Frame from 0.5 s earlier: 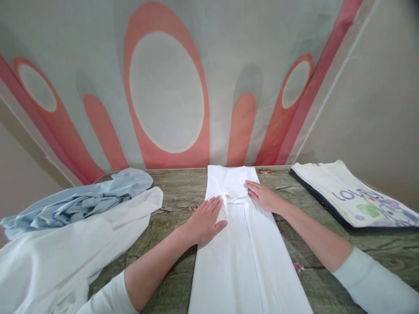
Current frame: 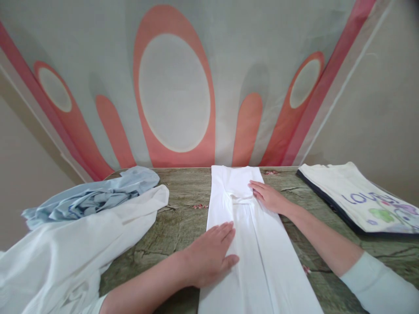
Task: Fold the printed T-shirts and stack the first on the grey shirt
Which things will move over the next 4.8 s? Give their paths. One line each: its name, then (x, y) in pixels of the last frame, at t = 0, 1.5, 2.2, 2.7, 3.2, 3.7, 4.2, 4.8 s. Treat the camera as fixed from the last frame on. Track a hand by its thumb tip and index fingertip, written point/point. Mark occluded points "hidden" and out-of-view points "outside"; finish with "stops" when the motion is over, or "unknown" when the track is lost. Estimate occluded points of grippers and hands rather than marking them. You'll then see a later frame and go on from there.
white T-shirt with pink cartoon print: (244, 223) (251, 242) (245, 211) (245, 205) (247, 211) stops
left hand: (237, 255)/(237, 229) outside/(239, 284) (234, 235)/(232, 213) (232, 242)/(232, 219) (212, 304)/(225, 285) (208, 296)/(220, 290) (211, 276)/(220, 275) (213, 296)/(225, 293)
right hand: (255, 193)/(248, 186) outside/(270, 280) (260, 227)/(254, 206) (261, 225)/(256, 208) outside/(273, 276) (307, 298)/(289, 296) (304, 288)/(288, 278) (318, 293)/(295, 289)

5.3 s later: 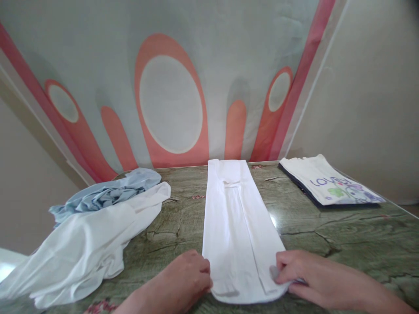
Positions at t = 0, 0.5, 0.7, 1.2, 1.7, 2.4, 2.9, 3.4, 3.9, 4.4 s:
left hand: (210, 286)/(206, 298) (208, 278)/(212, 280) (213, 213)/(219, 212) (208, 167)/(209, 164) (210, 163)/(210, 166) (212, 164)/(209, 166) (219, 166)/(221, 162) (225, 176)/(223, 167) (227, 177)/(225, 170) (220, 173)/(220, 167)
right hand: (295, 288)/(295, 301) (287, 294)/(276, 295) (246, 212)/(238, 212) (242, 168)/(243, 169) (240, 168)/(242, 169) (242, 168)/(242, 168) (242, 169)/(243, 166) (242, 169)/(243, 166) (230, 175)/(228, 169) (230, 177)/(228, 171)

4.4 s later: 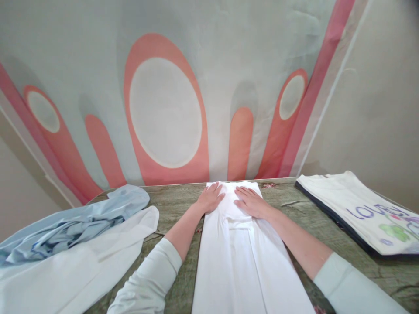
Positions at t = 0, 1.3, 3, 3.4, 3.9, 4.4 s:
white T-shirt with pink cartoon print: (241, 235) (244, 246) (251, 282) (246, 271) (253, 232) (243, 215)
left hand: (224, 195)/(223, 186) (230, 207)/(229, 194) unknown
right hand: (236, 201)/(234, 191) (255, 242)/(247, 219) outside outside (291, 216)/(279, 219) (268, 211)/(262, 205)

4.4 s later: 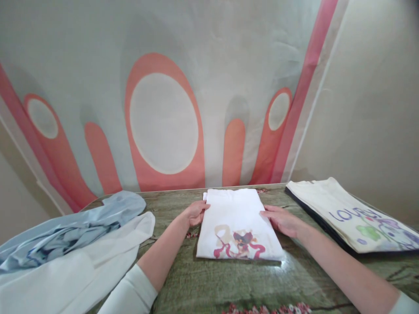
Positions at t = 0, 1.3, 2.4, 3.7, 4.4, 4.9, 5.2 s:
white T-shirt with pink cartoon print: (237, 220) (235, 222) (235, 222) (219, 216) (215, 211) stops
left hand: (213, 207)/(217, 203) (210, 210)/(208, 196) (210, 209)/(209, 196) (198, 224)/(212, 213) (213, 251)/(214, 226) (186, 243)/(197, 219) (187, 245)/(196, 221)
right hand: (260, 216)/(255, 210) (254, 206)/(252, 198) (257, 205)/(255, 195) (263, 203)/(251, 197) (250, 204)/(251, 201) (248, 213)/(252, 212) (248, 214)/(253, 215)

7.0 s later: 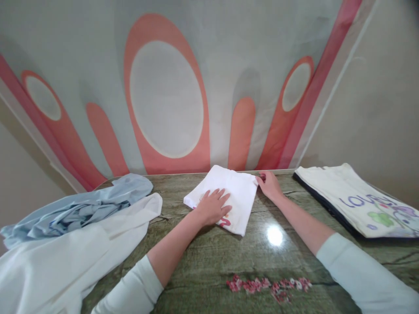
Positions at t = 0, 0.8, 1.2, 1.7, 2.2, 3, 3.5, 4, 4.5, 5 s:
left hand: (231, 207)/(232, 197) (235, 201)/(229, 191) (236, 200)/(228, 190) (236, 200)/(228, 191) (236, 200)/(228, 190) (236, 200)/(228, 190) (237, 204)/(238, 194) (257, 234)/(254, 213) (262, 247)/(261, 223) (245, 265)/(251, 249)
right hand: (258, 178)/(259, 174) (257, 224)/(254, 221) (258, 222)/(258, 223) (253, 218)/(254, 222) (253, 224)/(251, 221) (255, 218)/(258, 222) (266, 213)/(255, 210) (274, 231)/(255, 227) (267, 225)/(250, 215) (258, 234)/(245, 214)

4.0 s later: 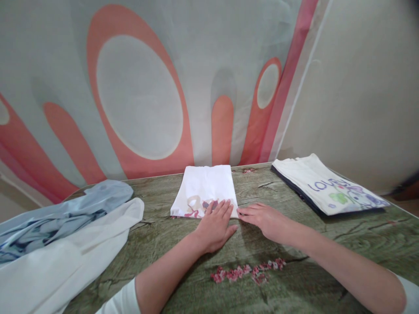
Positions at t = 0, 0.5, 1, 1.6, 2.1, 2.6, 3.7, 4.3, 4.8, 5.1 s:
white T-shirt with pink cartoon print: (206, 190) (206, 191) (208, 200) (207, 199) (208, 202) (213, 197) (217, 192) stops
left hand: (237, 227)/(235, 208) (242, 238)/(241, 216) (226, 258)/(232, 242) (224, 259)/(230, 244) (175, 209)/(174, 202) (183, 214)/(183, 209) (209, 232)/(211, 213) (214, 238)/(215, 227) (202, 228)/(209, 214) (201, 228)/(208, 214)
right hand: (253, 221)/(237, 221) (247, 217)/(231, 210) (238, 227)/(226, 210) (237, 191)/(231, 178) (216, 207)/(220, 193) (227, 204)/(221, 191) (219, 201)/(217, 192) (221, 203)/(214, 199) (217, 242)/(207, 219) (218, 254)/(205, 230)

